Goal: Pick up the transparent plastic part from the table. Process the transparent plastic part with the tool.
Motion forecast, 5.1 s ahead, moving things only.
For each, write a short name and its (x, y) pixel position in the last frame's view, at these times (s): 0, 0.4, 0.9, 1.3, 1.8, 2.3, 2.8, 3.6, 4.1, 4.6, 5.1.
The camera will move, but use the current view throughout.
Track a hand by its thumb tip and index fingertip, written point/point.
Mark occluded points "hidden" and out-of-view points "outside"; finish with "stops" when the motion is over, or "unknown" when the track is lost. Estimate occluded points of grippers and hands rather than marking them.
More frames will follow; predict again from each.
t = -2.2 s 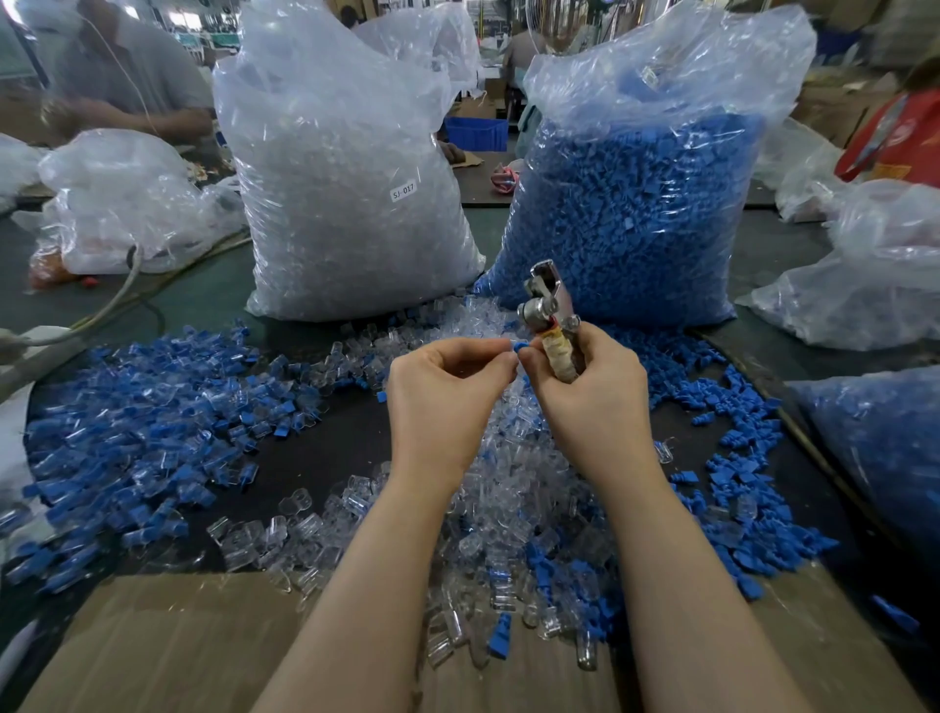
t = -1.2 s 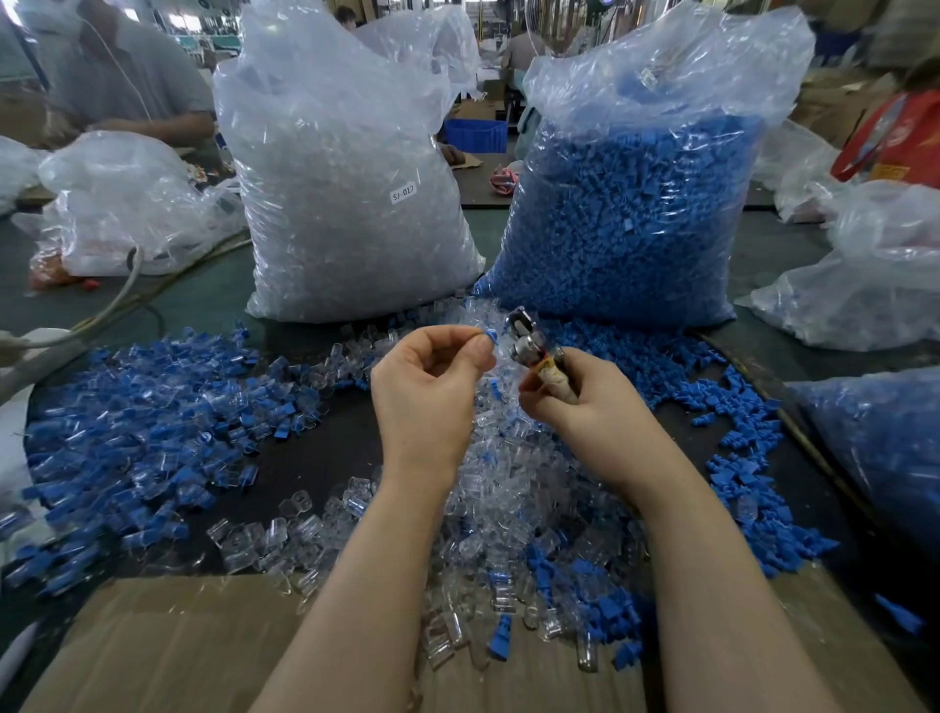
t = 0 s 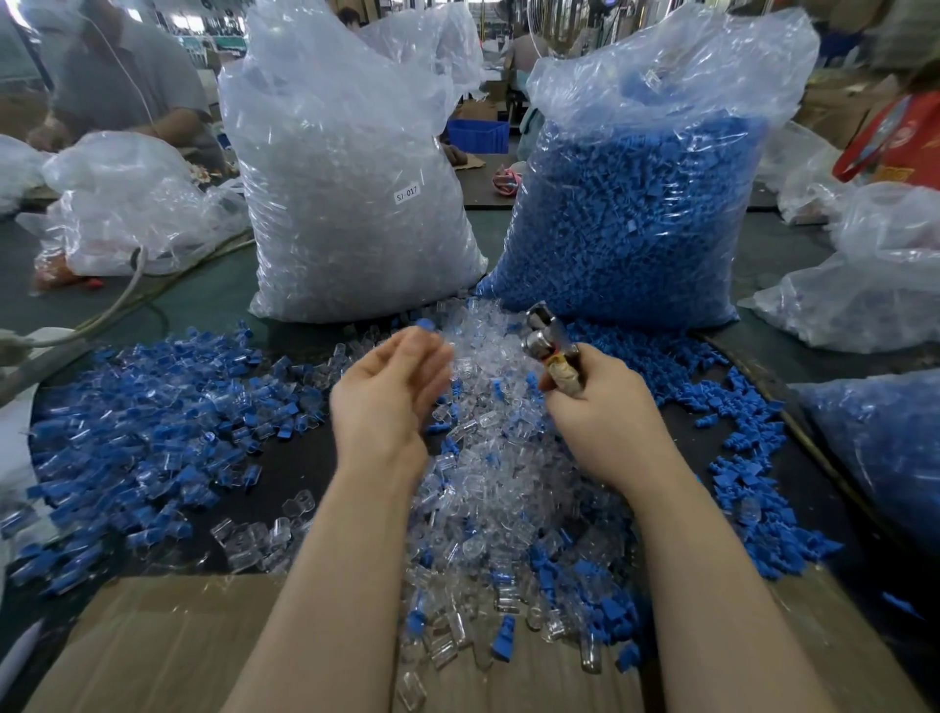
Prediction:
metal pliers with red handles: (554, 354) (616, 359) (571, 400) (569, 404) (589, 347) (587, 332) (578, 327) (560, 331) (551, 366) (548, 370) (554, 361)
small transparent plastic part: hidden hidden hidden hidden (465, 363) (517, 361) (525, 351) (512, 350) (511, 343) (510, 345) (481, 342)
small blue plastic insert: hidden hidden hidden hidden hidden (536, 360) (531, 343) (518, 346) (517, 339) (515, 341) (481, 334)
left hand: (421, 339)/(422, 335) (236, 386)/(238, 371) (350, 345)/(355, 343) (441, 412)/(451, 397) (460, 358)/(464, 358) (510, 360)/(513, 358) (525, 356)/(523, 350) (514, 349)/(510, 348) (510, 348)/(509, 345) (508, 352)/(507, 349) (475, 344)/(475, 341)
right hand: (550, 389)/(549, 392) (608, 376)/(619, 395) (576, 425)/(589, 425) (579, 422)/(593, 422) (561, 377)/(567, 377) (544, 358)/(548, 354) (533, 346)/(547, 348) (533, 360)/(526, 357) (530, 399)/(534, 397) (547, 408)/(534, 409) (543, 390)/(545, 396)

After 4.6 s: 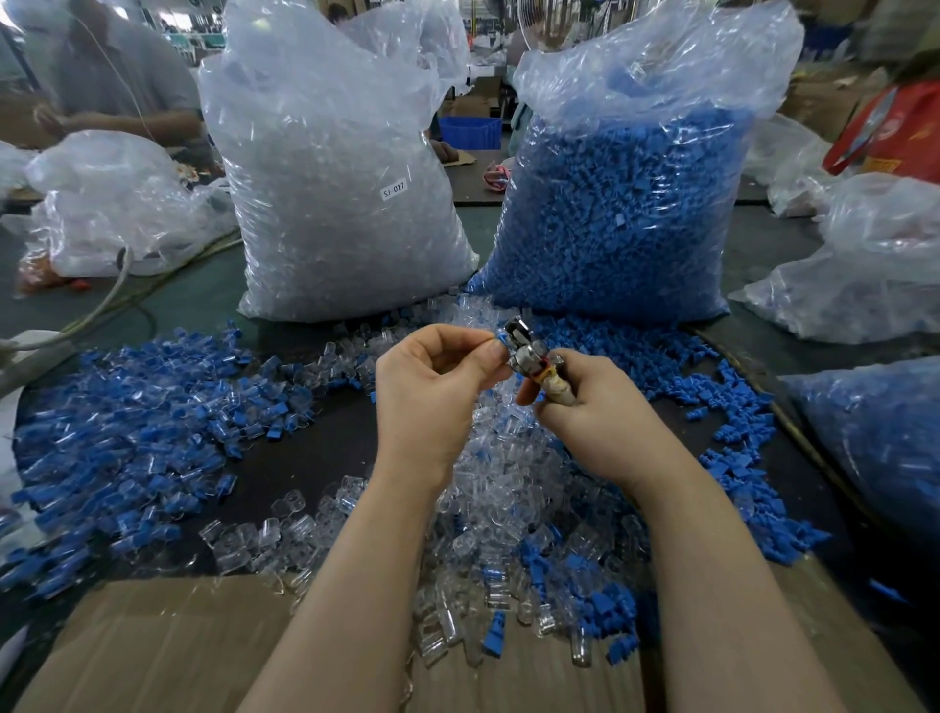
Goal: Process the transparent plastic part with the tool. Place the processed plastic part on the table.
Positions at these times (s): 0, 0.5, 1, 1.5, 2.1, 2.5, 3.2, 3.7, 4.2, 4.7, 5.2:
metal pliers with red handles: (539, 366) (545, 357) (592, 365) (565, 400) (571, 384) (566, 366) (568, 334) (573, 329) (559, 331) (552, 325) (549, 350)
small transparent plastic part: (501, 341) (471, 338) hidden hidden hidden hidden hidden hidden hidden hidden hidden
small blue plastic insert: (505, 337) (471, 331) hidden hidden hidden hidden hidden hidden hidden hidden hidden
small transparent plastic part: hidden hidden hidden hidden hidden (445, 418) (503, 370) (503, 366) (509, 356) (511, 349) (493, 339)
small blue plastic insert: hidden hidden hidden hidden hidden hidden (528, 365) (521, 354) (516, 351) (520, 343) (499, 333)
left hand: (499, 348)/(497, 345) (465, 341)/(465, 337) (235, 391)/(234, 374) (330, 341)/(339, 340) (443, 411)/(445, 402) (454, 413)/(432, 404) (513, 375)/(474, 365) (513, 371)/(482, 366) (518, 365)/(502, 360) (517, 352)/(512, 347) (493, 340)/(491, 346)
right hand: (539, 404)/(525, 405) (535, 386)/(537, 391) (592, 387)/(601, 399) (570, 427)/(584, 425) (559, 402)/(583, 402) (536, 388)/(574, 392) (521, 360)/(541, 359) (531, 352)/(535, 348) (526, 352)/(533, 354) (527, 350)/(528, 351) (534, 379)/(522, 373)

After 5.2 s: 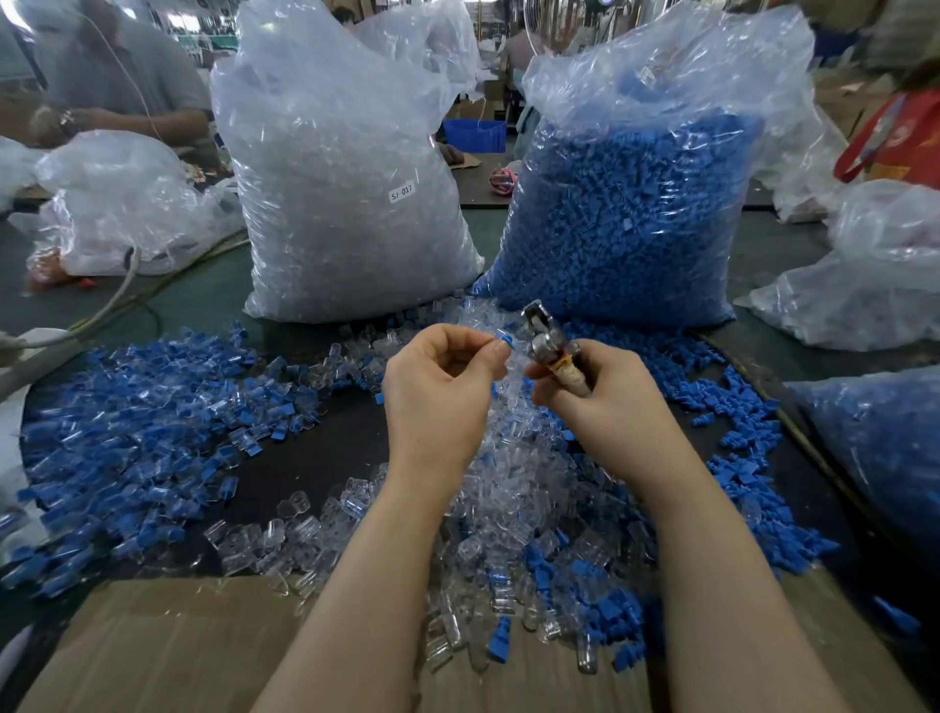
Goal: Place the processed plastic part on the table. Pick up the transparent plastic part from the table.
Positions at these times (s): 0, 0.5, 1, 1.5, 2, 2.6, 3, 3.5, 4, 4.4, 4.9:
metal pliers with red handles: (555, 354) (547, 366) (544, 369) (590, 348) (594, 385) (573, 401) (572, 402) (584, 358) (586, 326) (574, 329) (563, 332)
small transparent plastic part: (499, 343) (509, 344) (506, 342) (311, 351) hidden hidden hidden hidden hidden hidden hidden
small blue plastic insert: (505, 337) (515, 340) (512, 336) (306, 345) hidden hidden hidden hidden hidden hidden hidden
small transparent plastic part: hidden hidden hidden hidden hidden hidden hidden (471, 381) (488, 359) (524, 358) (515, 347)
left hand: (500, 343)/(498, 349) (501, 347)/(500, 347) (499, 347)/(500, 347) (311, 349)/(316, 349) (196, 389)/(198, 372) (461, 408)/(454, 412) (451, 425)/(457, 422) (483, 389)/(460, 376) (493, 357)/(483, 356) (522, 361)/(516, 354) (520, 353)/(515, 348)
right hand: (539, 383)/(528, 377) (524, 395)/(524, 389) (542, 402)/(530, 402) (576, 367)/(590, 390) (595, 409)/(607, 419) (578, 427)/(593, 423) (579, 423)/(593, 424) (570, 370)/(592, 378) (548, 342)/(548, 348) (535, 339)/(540, 347) (528, 342)/(532, 349)

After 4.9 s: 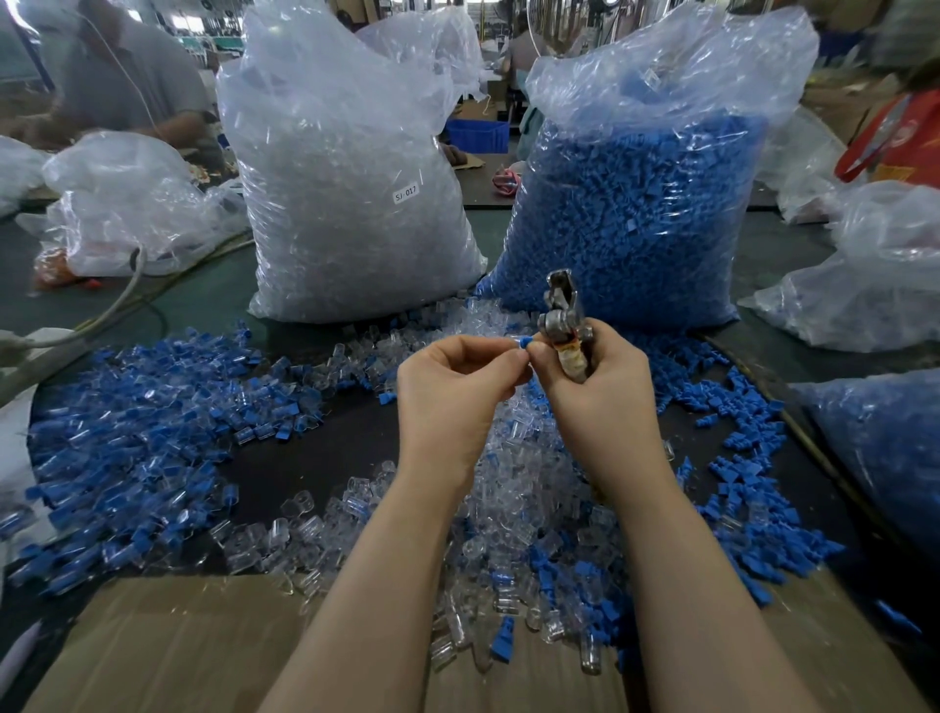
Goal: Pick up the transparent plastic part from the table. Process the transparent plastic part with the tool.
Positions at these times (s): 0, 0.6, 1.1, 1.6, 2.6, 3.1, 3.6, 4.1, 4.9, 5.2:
metal pliers with red handles: (566, 334) (551, 364) (549, 368) (553, 364) (578, 404) (582, 403) (583, 380) (570, 343) (559, 354) (592, 337)
small transparent plastic part: (519, 348) (509, 340) (514, 347) (484, 341) hidden hidden hidden hidden hidden hidden
small blue plastic insert: (524, 343) (513, 332) (520, 342) (484, 333) hidden hidden hidden hidden hidden hidden
small transparent plastic part: hidden hidden hidden hidden hidden hidden (487, 392) (518, 387) (527, 384) (521, 365)
left hand: (523, 354)/(519, 349) (509, 344)/(505, 344) (510, 352)/(505, 346) (479, 346)/(476, 341) (429, 376)/(433, 365) (493, 412)/(491, 409) (493, 399)/(489, 376) (519, 393)/(512, 389) (536, 398)/(534, 381) (526, 370)/(505, 349)
right hand: (531, 343)/(535, 350) (528, 387)/(536, 386) (538, 393)/(537, 391) (542, 387)/(555, 397) (588, 431)/(603, 427) (585, 428)/(608, 427) (580, 397)/(594, 397) (534, 361)/(540, 360) (539, 375)/(556, 373) (549, 349)/(559, 352)

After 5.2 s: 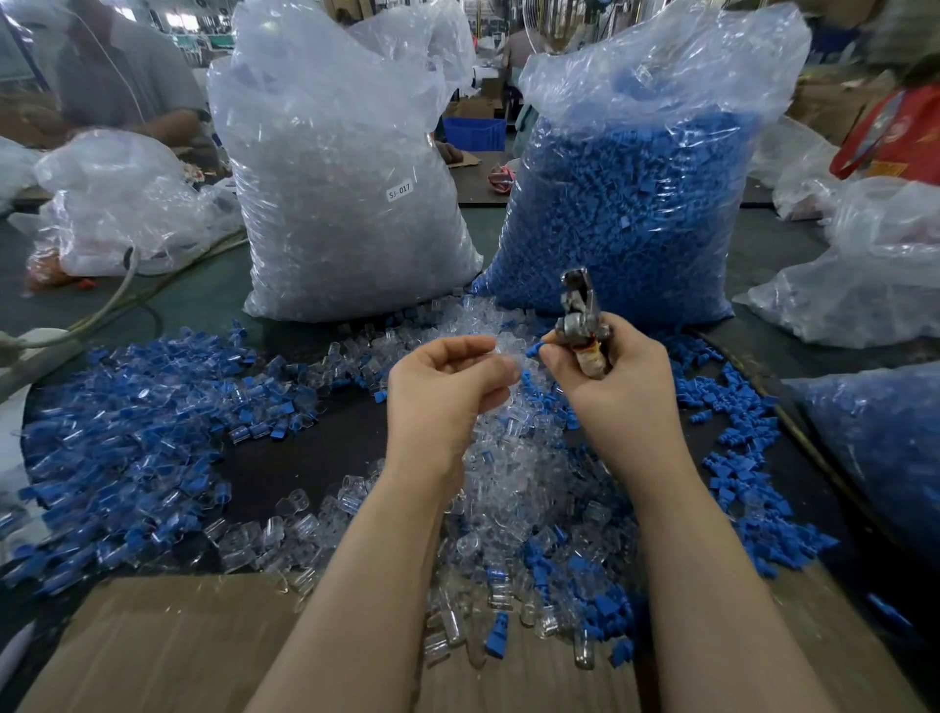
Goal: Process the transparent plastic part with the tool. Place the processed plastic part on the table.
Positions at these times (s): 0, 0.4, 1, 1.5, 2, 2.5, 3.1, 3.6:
metal pliers with red handles: (583, 334) (574, 332) (560, 335) (554, 366) (549, 370) (549, 371) (618, 390) (608, 394)
small blue plastic insert: (535, 350) (523, 346) (520, 345) (517, 338) (520, 346) hidden hidden hidden
left hand: (518, 367)/(497, 347) (522, 361)/(501, 342) (520, 349)/(499, 334) (519, 351)/(496, 330) (517, 359)/(493, 330) (509, 356)/(489, 333) (247, 391)/(252, 380) (297, 357)/(329, 333)
right hand: (540, 346)/(550, 348) (529, 344)/(541, 343) (528, 352)/(527, 349) (534, 384)/(546, 385) (547, 395)/(533, 396) (544, 390)/(550, 393) (603, 407)/(657, 396) (608, 382)/(673, 374)

